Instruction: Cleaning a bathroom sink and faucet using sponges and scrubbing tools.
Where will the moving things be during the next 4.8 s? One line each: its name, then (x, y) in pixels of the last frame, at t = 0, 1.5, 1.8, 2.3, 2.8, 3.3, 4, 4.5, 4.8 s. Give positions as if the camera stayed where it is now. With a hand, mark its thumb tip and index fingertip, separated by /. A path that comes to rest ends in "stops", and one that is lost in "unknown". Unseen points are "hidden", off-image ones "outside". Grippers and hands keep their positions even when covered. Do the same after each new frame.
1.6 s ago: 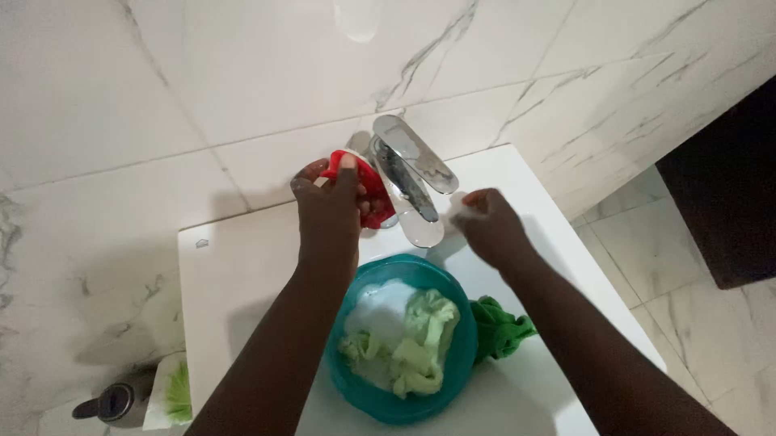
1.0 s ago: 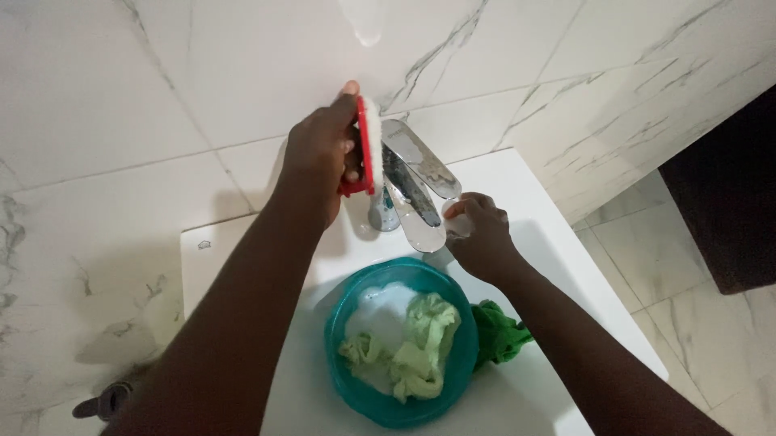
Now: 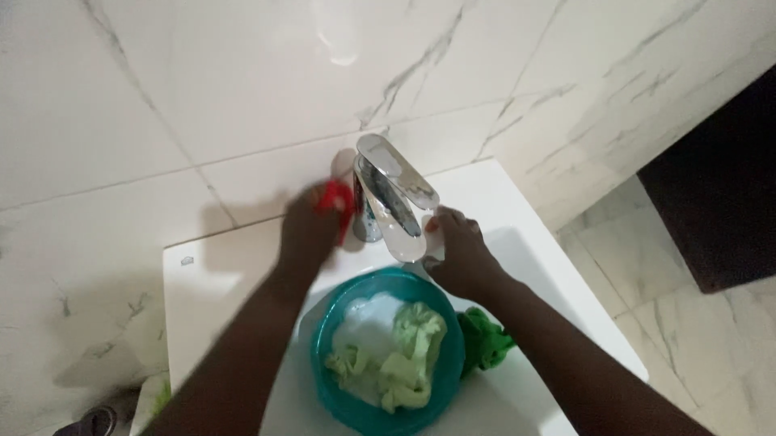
red scrub brush: (338, 206) (392, 266) (365, 248) (370, 248) (391, 249) (426, 168) (423, 209) (440, 207) (450, 205)
left hand: (342, 208)/(339, 191) (378, 251)/(381, 244) (331, 248)/(361, 242) (336, 243)/(356, 253) (393, 264)/(392, 273) (384, 265)/(351, 224) (394, 281)/(349, 228) (364, 297)/(350, 236) (378, 313)/(371, 251)
right hand: (425, 266)/(436, 220) (401, 250)/(396, 256) (381, 262)/(383, 239) (388, 256)/(400, 240) (404, 232)/(396, 226) (406, 184)/(404, 175) (422, 215)/(439, 186) (383, 256)/(392, 224) (398, 256)/(404, 209)

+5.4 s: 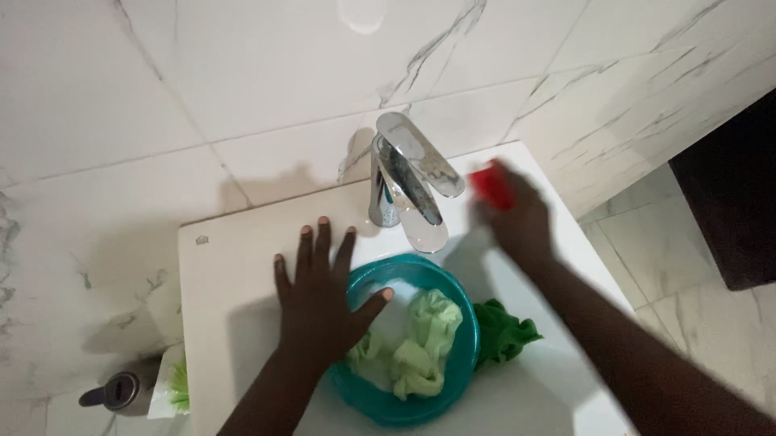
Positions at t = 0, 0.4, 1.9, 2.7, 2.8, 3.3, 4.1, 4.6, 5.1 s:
red scrub brush: (491, 187) (462, 212) (549, 236) (590, 263) (583, 247) (567, 359) (536, 336) (502, 353) (501, 353)
teal plastic bowl with pale green cloth: (403, 340) (403, 340) (387, 341) (407, 350) (416, 349) (416, 349) (416, 349) (390, 347) (259, 246)
left hand: (390, 293)/(348, 227) (394, 286)/(365, 223) (338, 373)/(318, 359) (388, 359)/(335, 327) (456, 347)/(423, 309) (506, 377)/(490, 367) (402, 340)/(372, 306) (330, 354)/(300, 330) (203, 273)/(162, 275)
right hand: (476, 202)/(498, 164) (448, 233)/(465, 184) (541, 252)/(548, 216) (576, 278)/(596, 234) (569, 266)/(589, 223) (551, 382)/(547, 329) (546, 345)/(531, 317) (510, 359)/(500, 332) (506, 356)/(500, 334)

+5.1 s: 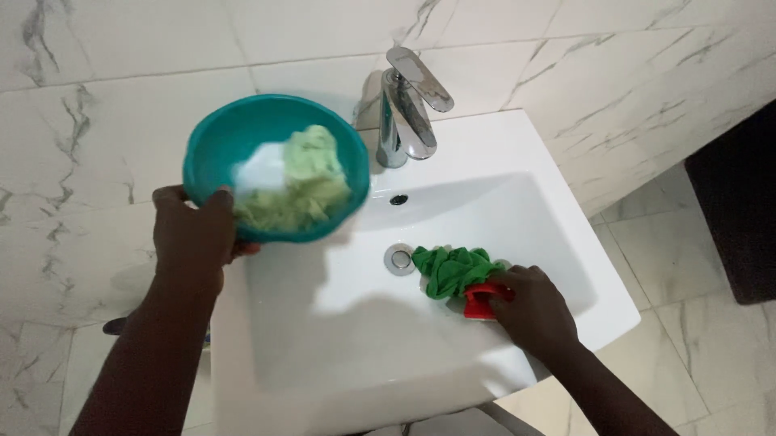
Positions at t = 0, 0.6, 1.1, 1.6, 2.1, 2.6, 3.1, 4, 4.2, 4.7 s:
red scrub brush: (486, 300) (359, 334) (400, 304) (365, 299) (442, 311) (462, 297) (448, 254) (499, 274) (450, 222) (464, 288)
dark green cloth: (457, 270) (457, 270) (457, 270) (462, 280) (499, 285) (522, 260) (528, 256) (534, 261) (526, 251) (528, 264)
left hand: (229, 190)/(195, 192) (282, 253)/(286, 248) (391, 333)/(367, 278) (375, 323)/(369, 283) (436, 329)/(437, 300) (465, 309)/(457, 299) (451, 274)/(443, 250) (500, 281)/(493, 270) (455, 235)/(445, 232) (474, 305)/(453, 304)
right hand: (490, 303)/(487, 285) (360, 351)/(361, 320) (405, 307)/(414, 311) (440, 307)/(433, 278) (486, 290)/(492, 276) (518, 273)/(529, 247) (524, 269)/(535, 244) stops

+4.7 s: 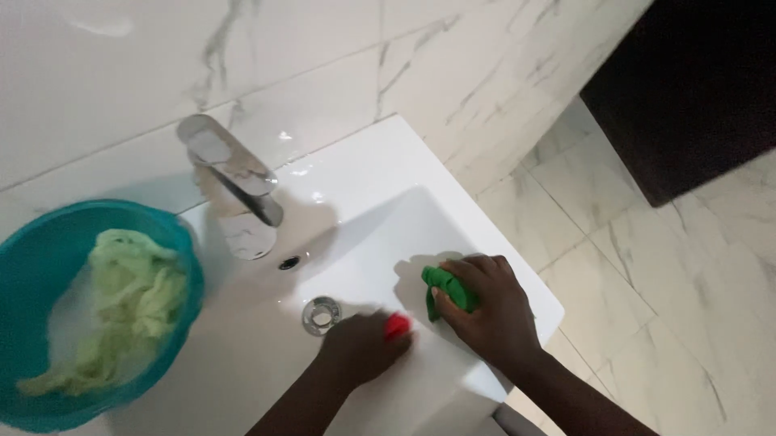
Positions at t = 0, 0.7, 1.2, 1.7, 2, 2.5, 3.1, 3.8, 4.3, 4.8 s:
red scrub brush: (395, 326) (303, 373) (281, 334) (318, 350) (426, 350) (289, 326) (358, 252) (292, 358) stops
dark green cloth: (449, 289) (449, 297) (446, 293) (444, 294) (439, 297) (440, 296) (437, 296) (421, 317) (205, 332) (99, 269)
left hand: (410, 340)/(391, 342) (292, 374)/(275, 380) (279, 340)/(268, 346) (335, 360)/(317, 351) (435, 349)/(416, 351) (296, 338)/(287, 330) (368, 260)/(376, 253) (339, 322)/(328, 324) (196, 296)/(183, 292) (125, 284)/(96, 287)
right hand: (438, 297)/(447, 266) (437, 303)/(447, 272) (434, 301)/(444, 269) (431, 303)/(440, 273) (431, 302)/(439, 272) (431, 304)/(439, 272) (429, 302)/(439, 272) (412, 288)/(413, 285) (340, 304)/(336, 306) (352, 344)/(354, 323)

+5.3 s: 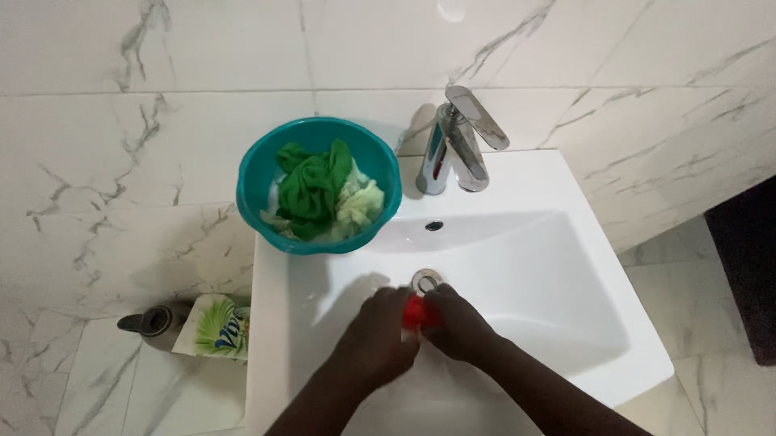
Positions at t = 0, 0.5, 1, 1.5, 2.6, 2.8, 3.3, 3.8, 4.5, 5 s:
red scrub brush: (418, 312) (372, 223) (307, 162) (297, 172) stops
left hand: (421, 334)/(409, 299) (405, 242)/(378, 207) (323, 180)/(291, 130) (394, 308)/(396, 293) (403, 306)/(401, 296) (420, 261)/(418, 257) (432, 197)/(455, 210) (471, 191)/(494, 217) (442, 191)/(464, 196) (448, 191)/(484, 190)
right hand: (422, 329)/(427, 311) (473, 250)/(448, 249) (469, 294)/(460, 303) (495, 172)/(478, 158) (486, 218)/(473, 216) (441, 228)/(430, 228) (424, 199)/(413, 226) (454, 207)/(446, 216) (442, 216)/(441, 224) (480, 195)/(463, 189)

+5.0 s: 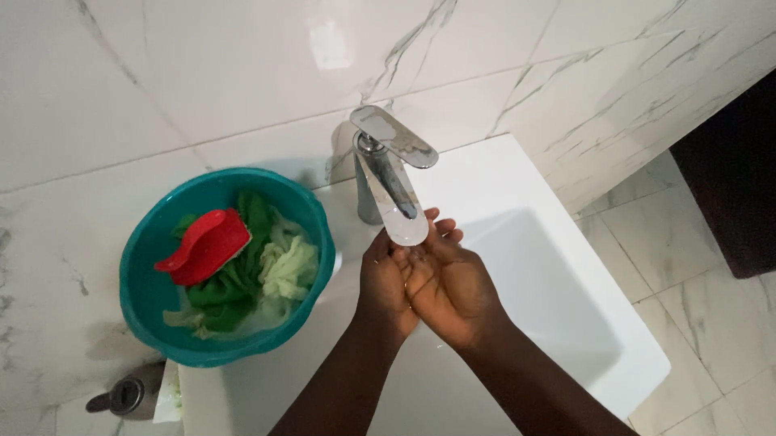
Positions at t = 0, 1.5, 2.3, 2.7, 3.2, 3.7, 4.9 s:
left hand: (395, 223)/(436, 214) (388, 232)/(411, 225) (387, 222)/(418, 217) (388, 229)/(424, 223) (391, 231)/(422, 224) (389, 237)/(402, 243) (386, 225)/(414, 214)
right hand: (433, 223)/(413, 218) (480, 173)/(425, 171) (427, 237)/(422, 232) (437, 245)/(432, 237) (490, 192)/(455, 194) (465, 239)/(450, 229) (507, 201)/(489, 183)

